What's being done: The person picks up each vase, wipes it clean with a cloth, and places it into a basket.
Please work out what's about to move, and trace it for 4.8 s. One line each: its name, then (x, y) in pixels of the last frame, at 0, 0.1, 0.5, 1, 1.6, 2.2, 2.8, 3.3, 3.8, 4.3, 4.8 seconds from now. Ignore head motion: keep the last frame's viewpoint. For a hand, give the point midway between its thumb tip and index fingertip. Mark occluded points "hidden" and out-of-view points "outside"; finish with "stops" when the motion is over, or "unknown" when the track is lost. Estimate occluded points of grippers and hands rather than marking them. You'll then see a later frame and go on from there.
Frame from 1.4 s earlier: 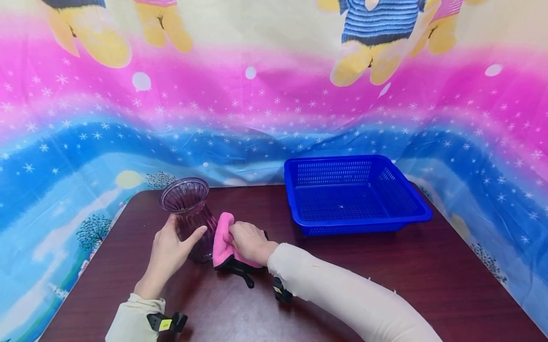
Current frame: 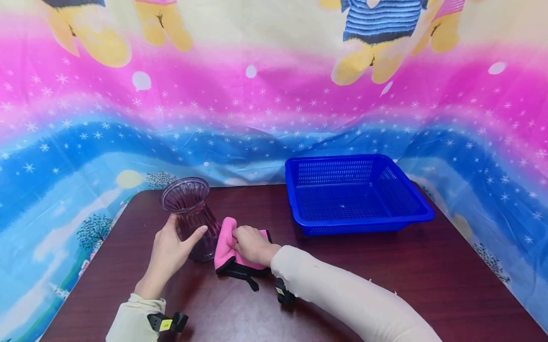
pink cloth with black trim: (235, 251) (234, 251) (234, 250) (233, 248) (229, 244) (225, 239) (221, 233) (218, 230) stops
right hand: (236, 246) (236, 246) (237, 246) (237, 244) (233, 241) (228, 235) (223, 228) stops

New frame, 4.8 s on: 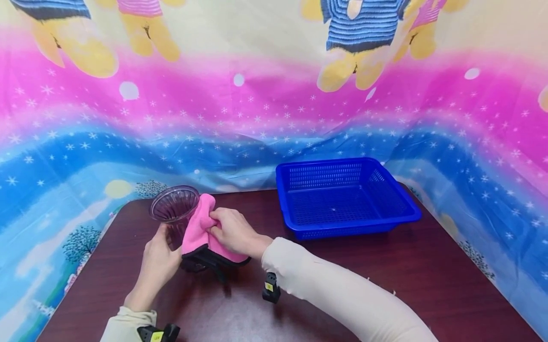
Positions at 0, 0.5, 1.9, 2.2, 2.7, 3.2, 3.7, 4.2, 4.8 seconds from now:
pink cloth with black trim: (207, 233) (208, 234) (215, 243) (216, 244) (222, 250) (226, 255) stops
right hand: (213, 230) (213, 230) (220, 240) (222, 241) (226, 247) (229, 252) stops

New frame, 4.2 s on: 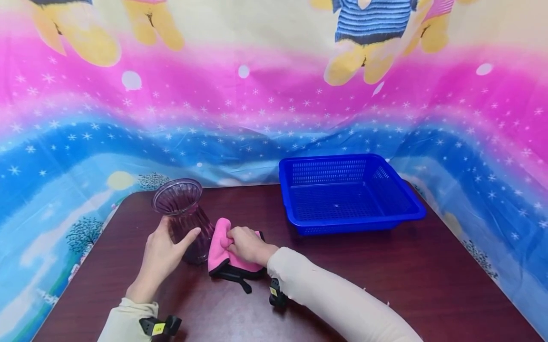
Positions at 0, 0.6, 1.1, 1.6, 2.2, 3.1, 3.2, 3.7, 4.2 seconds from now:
pink cloth with black trim: (228, 252) (227, 251) (227, 251) (225, 246) (219, 238) (214, 229) stops
right hand: (232, 247) (232, 248) (230, 248) (229, 242) (222, 234) (215, 223) stops

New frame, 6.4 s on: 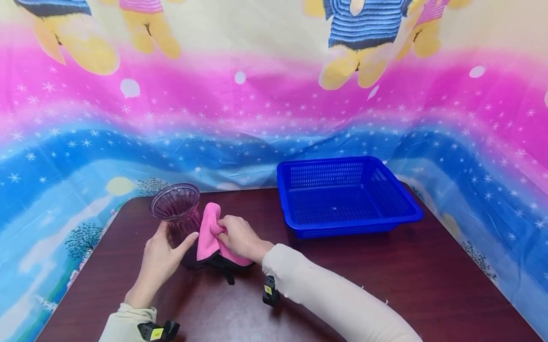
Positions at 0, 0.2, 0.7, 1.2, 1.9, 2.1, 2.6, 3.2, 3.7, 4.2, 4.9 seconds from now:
pink cloth with black trim: (216, 238) (217, 240) (220, 246) (223, 248) (224, 250) (224, 250) (223, 249) (218, 242) (214, 238) (209, 232) (209, 232)
right hand: (219, 236) (219, 238) (224, 244) (226, 247) (227, 249) (228, 248) (227, 247) (221, 240) (215, 232) (212, 227) (211, 227)

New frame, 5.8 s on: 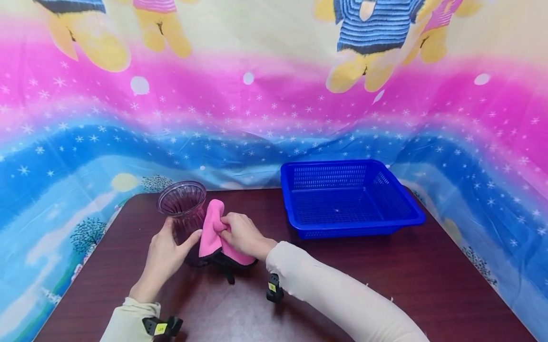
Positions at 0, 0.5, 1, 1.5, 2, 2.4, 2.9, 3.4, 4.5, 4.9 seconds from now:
pink cloth with black trim: (219, 237) (222, 240) (227, 245) (230, 250) stops
right hand: (222, 233) (226, 237) (231, 241) (235, 246) stops

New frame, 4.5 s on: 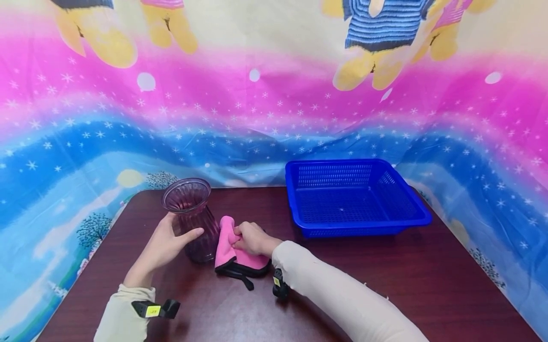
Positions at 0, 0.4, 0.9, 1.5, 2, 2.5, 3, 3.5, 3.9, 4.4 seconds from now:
pink cloth with black trim: (235, 250) (235, 250) (235, 250) (235, 246) (228, 237) (222, 230) (220, 227) (219, 227) (219, 228) (223, 234)
right hand: (239, 245) (239, 244) (240, 244) (233, 241) (228, 231) (222, 224) (219, 221) (221, 222) (223, 224) (226, 231)

